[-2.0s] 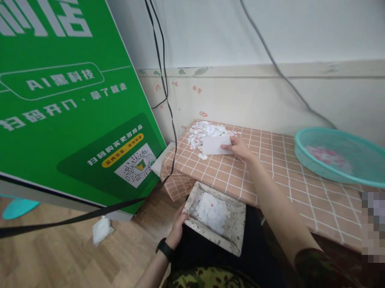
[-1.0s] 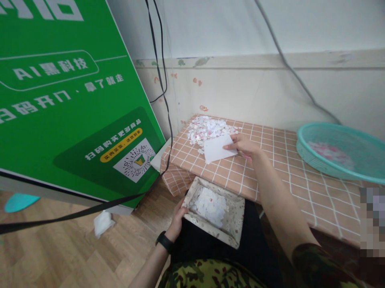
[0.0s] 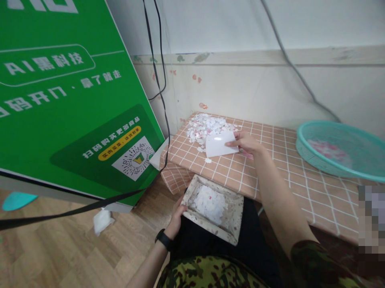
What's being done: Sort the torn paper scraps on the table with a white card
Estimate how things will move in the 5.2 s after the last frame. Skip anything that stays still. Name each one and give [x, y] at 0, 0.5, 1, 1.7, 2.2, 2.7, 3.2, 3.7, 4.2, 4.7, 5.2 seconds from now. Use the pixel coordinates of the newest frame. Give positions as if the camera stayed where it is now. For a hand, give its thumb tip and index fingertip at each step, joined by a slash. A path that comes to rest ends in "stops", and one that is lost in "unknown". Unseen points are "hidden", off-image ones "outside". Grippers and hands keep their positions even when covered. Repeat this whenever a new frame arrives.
white card: [221, 144] [221, 146] [220, 143] [219, 138] [215, 142] [211, 141] [206, 142] [203, 142] [207, 145] [205, 145] [202, 146]
right hand: [226, 145]/[224, 143] [227, 148]/[223, 143] [226, 145]/[224, 142] [224, 141]/[224, 138] [221, 144]/[219, 140] [216, 144]/[215, 141] [213, 146]/[210, 142] [208, 146]/[208, 143] [212, 147]/[211, 144] [211, 147]/[209, 144] [208, 148]/[206, 146]

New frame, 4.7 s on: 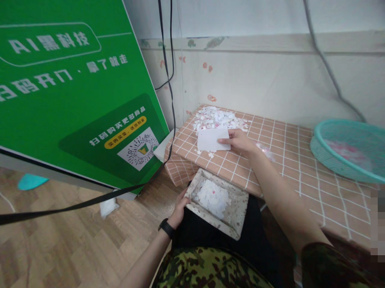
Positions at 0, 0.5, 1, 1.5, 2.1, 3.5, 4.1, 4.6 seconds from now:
white card: [214, 139] [210, 140] [208, 138] [219, 133] [221, 136] [219, 138] [225, 139] [228, 160]
patterned rectangular tray: [217, 202] [216, 202] [217, 202] [216, 202] [216, 202] [217, 202] [215, 202] [209, 195]
left hand: [189, 199]/[194, 188] [189, 199]/[194, 188] [189, 199]/[194, 188] [189, 199]/[194, 189] [189, 199]/[194, 189] [190, 198]/[193, 189] [189, 199]/[194, 189] [182, 190]/[186, 188]
right hand: [220, 142]/[218, 138] [216, 142]/[214, 140] [214, 141]/[213, 139] [224, 135]/[224, 135] [226, 138]/[226, 136] [225, 141]/[225, 139] [232, 141]/[233, 139] [234, 164]/[229, 161]

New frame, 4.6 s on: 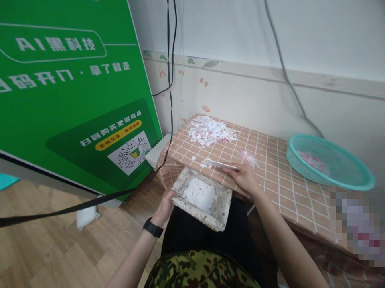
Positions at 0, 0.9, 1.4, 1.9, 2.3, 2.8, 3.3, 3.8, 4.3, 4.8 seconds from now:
white card: [220, 165] [214, 173] [210, 160] [203, 166] [220, 143] [213, 136] [213, 140] [218, 143] [224, 164] [219, 161]
patterned rectangular tray: [202, 198] [200, 199] [194, 197] [188, 192] [194, 196] [209, 207] [211, 209] stops
small bunch of white paper scraps: [205, 164] [200, 174] hidden hidden hidden hidden hidden hidden hidden hidden
left hand: [176, 194]/[180, 191] [175, 188]/[175, 190] [170, 189]/[174, 184] [164, 185]/[166, 186] [170, 191]/[173, 188] [184, 201]/[187, 190] stops
right hand: [225, 168]/[221, 165] [221, 179]/[216, 175] [214, 165]/[212, 164] [209, 169]/[209, 171] [224, 146]/[225, 149] [218, 137]/[218, 136] [217, 140]/[216, 137] [224, 143]/[220, 141] [232, 166]/[226, 163] [232, 164]/[221, 161]

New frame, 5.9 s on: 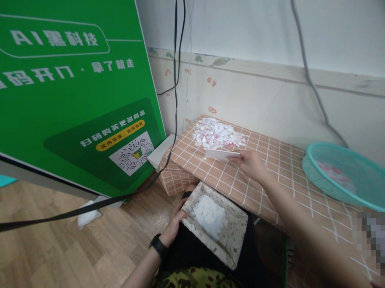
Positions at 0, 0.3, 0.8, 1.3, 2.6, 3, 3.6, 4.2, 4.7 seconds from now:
white card: [223, 155] [224, 158] [221, 162] [219, 154] [220, 160] [225, 151] [218, 184] [219, 181] [223, 180]
patterned rectangular tray: [215, 222] [215, 222] [215, 222] [215, 222] [202, 211] [203, 212] [213, 224] stops
left hand: [185, 213]/[190, 200] [185, 213]/[189, 200] [185, 213]/[190, 200] [185, 213]/[190, 199] [177, 206]/[182, 194] [176, 206]/[181, 193] [186, 213]/[192, 199] stops
right hand: [231, 158]/[228, 159] [233, 159]/[230, 160] [240, 169]/[224, 161] [233, 160]/[222, 154] [226, 164]/[227, 167] [234, 155]/[234, 145] [198, 162]/[199, 160] [201, 160]/[199, 161] [209, 159]/[206, 161]

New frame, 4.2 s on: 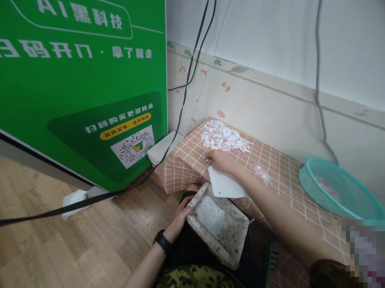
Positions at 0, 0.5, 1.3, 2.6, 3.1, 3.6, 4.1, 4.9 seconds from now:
white card: [226, 183] [231, 183] [245, 178] [241, 186] [243, 190] [245, 192] stops
right hand: [211, 161]/[207, 161] [219, 161]/[215, 162] [221, 157]/[221, 156] [223, 161]/[228, 162] [227, 166]/[226, 166] [227, 167]/[227, 165] [228, 169]/[226, 163] [228, 171]/[227, 166]

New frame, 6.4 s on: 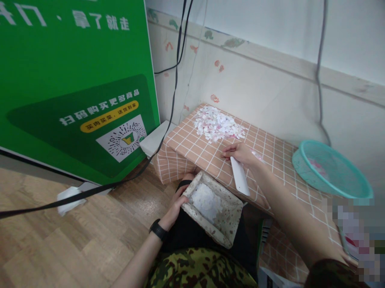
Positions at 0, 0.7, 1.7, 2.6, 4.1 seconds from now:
white card: [239, 177] [243, 177] [239, 174] [238, 171] [252, 166]
right hand: [221, 155]/[222, 154] [221, 152]/[223, 151] [224, 146]/[226, 148] [228, 143]/[231, 143] [257, 175]/[255, 171]

